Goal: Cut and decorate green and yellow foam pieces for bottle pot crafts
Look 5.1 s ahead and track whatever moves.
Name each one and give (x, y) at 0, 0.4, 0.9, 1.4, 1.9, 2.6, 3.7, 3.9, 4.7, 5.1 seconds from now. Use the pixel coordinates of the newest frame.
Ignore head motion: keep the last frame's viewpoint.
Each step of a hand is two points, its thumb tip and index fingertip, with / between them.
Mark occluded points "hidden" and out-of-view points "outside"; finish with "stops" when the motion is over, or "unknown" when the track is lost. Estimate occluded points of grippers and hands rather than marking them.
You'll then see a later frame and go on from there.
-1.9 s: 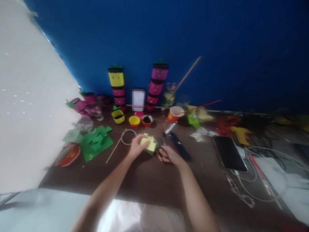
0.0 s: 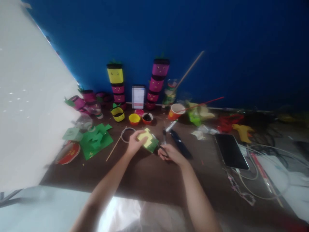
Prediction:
yellow foam sheet: (146, 138) (145, 138) (145, 137) (146, 135) (147, 134) (147, 133) (149, 137) (149, 137) (151, 133) (152, 134)
left hand: (147, 138)/(145, 133) (146, 137)/(145, 131) (146, 138)/(144, 129) (147, 138)/(144, 133) (147, 138)/(144, 132) (145, 135)/(140, 129) (141, 132)/(144, 130) (141, 132)/(143, 128) (148, 137)/(147, 141) (147, 138)/(145, 142)
right hand: (158, 150)/(160, 155) (158, 151)/(160, 155) (158, 151)/(161, 156) (158, 150)/(161, 155) (158, 151)/(161, 156) (158, 154)/(160, 158) (157, 156)/(161, 161) (157, 157)/(161, 161) (156, 153)/(160, 157) (157, 154)/(160, 158)

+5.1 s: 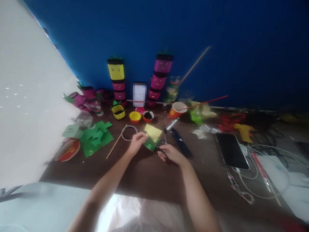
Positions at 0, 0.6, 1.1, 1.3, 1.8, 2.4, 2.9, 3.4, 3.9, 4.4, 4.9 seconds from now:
yellow foam sheet: (153, 133) (154, 134) (154, 135) (154, 135) (153, 139) (153, 140) (153, 140) (151, 149) (147, 156) stops

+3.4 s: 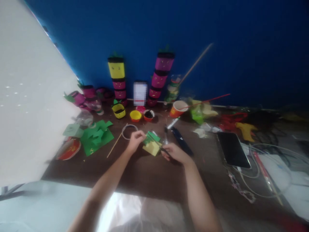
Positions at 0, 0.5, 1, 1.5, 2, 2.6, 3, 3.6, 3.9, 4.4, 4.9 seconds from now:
black-handled scissors: (161, 148) (159, 149) (159, 149) (158, 149) (158, 149) (158, 149) (162, 148) (168, 133) stops
yellow foam sheet: (152, 148) (148, 155) (148, 155) (148, 155) (148, 155) (148, 155) (148, 155) (148, 155) (148, 155) (150, 157) (172, 131)
left hand: (145, 137)/(144, 139) (150, 139)/(147, 142) (150, 141)/(147, 143) (150, 140)/(147, 143) (149, 140)/(147, 143) (149, 140)/(146, 143) (148, 140)/(146, 142) (149, 140)/(149, 143) (148, 141)/(148, 144) (148, 144)/(149, 143) (131, 136)/(134, 130)
right hand: (160, 151)/(165, 156) (158, 153)/(163, 157) (159, 153)/(164, 157) (159, 154)/(165, 158) (158, 154)/(166, 158) (158, 154)/(167, 159) (159, 151)/(166, 155) (170, 136)/(173, 135) (156, 152)/(160, 152) (156, 152)/(159, 153) (179, 133)/(178, 132)

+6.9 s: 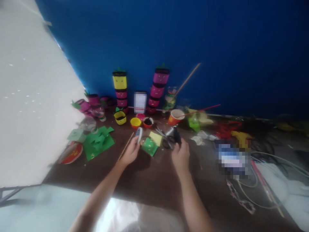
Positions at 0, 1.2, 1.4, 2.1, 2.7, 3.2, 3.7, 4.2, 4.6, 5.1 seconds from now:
thin tape roll: (139, 136) (138, 137) (140, 138) (141, 139) (141, 138) (140, 138) (138, 138) (138, 138) (136, 136) (132, 134)
dark blue utility knife: (177, 137) (176, 137) (175, 136) (175, 137) (174, 137) (174, 136) (174, 137) (174, 136) (165, 135) (157, 145)
left hand: (140, 144)/(141, 137) (140, 145)/(142, 138) (140, 144)/(142, 143) (139, 145)/(143, 141) (140, 145)/(143, 142) (140, 147)/(143, 142) (140, 147)/(141, 136) (139, 145)/(142, 140) (138, 144)/(141, 142) (135, 141)/(138, 140)
right hand: (178, 144)/(179, 137) (175, 143)/(178, 137) (175, 143)/(177, 137) (173, 143)/(175, 139) (172, 143)/(174, 139) (172, 142)/(173, 139) (172, 142)/(173, 139) (173, 142)/(174, 138) (164, 147)/(166, 138) (160, 150)/(158, 145)

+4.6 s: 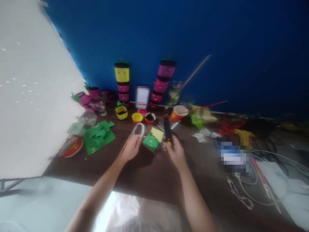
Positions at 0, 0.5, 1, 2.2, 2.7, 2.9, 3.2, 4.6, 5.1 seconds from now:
thin tape roll: (139, 131) (134, 129) (136, 130) (137, 131) (135, 129) (137, 131) (143, 136) (149, 143) (149, 143)
dark blue utility knife: (168, 131) (159, 141) (159, 142) (159, 142) (171, 139) (176, 133) (175, 135) (179, 140) (179, 140)
left hand: (140, 139)/(143, 137) (137, 137)/(140, 135) (138, 137)/(141, 136) (138, 138)/(141, 136) (134, 135)/(137, 134) (137, 138)/(140, 136) (145, 143)/(147, 142) (151, 150)/(155, 150) (151, 149)/(154, 150)
right hand: (166, 143)/(168, 134) (162, 146)/(161, 140) (162, 147)/(160, 141) (162, 147)/(160, 141) (171, 142)/(172, 138) (179, 142)/(180, 134) (176, 142)/(178, 138) (157, 148)/(156, 149) (158, 147)/(156, 149)

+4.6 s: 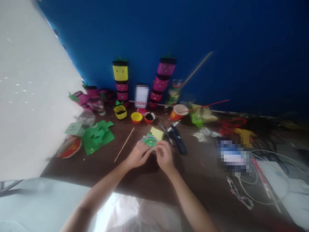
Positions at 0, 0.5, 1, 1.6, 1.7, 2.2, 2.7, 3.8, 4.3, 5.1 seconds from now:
thin tape roll: (149, 143) (149, 143) (136, 135) (127, 132) stops
short wooden skewer: (125, 144) (125, 144) (120, 152) (121, 144) stops
tiny yellow foam cutout: hidden hidden hidden hidden hidden (155, 141) (156, 139) (157, 142) (146, 136) (151, 140)
left hand: (150, 151)/(154, 150) (150, 149)/(154, 150) (141, 141)/(143, 137) (151, 141)/(150, 141) (151, 140)/(151, 141) (153, 140)/(151, 138) (154, 140)/(153, 137) (156, 144)/(156, 144) (144, 135)/(145, 134) (150, 141)/(152, 142)
right hand: (157, 148)/(155, 149) (157, 147)/(156, 149) (160, 143)/(159, 144) (162, 141)/(161, 141) (161, 141)/(161, 141) (161, 140)/(159, 141) (158, 144)/(160, 137) (159, 143)/(164, 138) (149, 152)/(151, 141) (158, 143)/(160, 141)

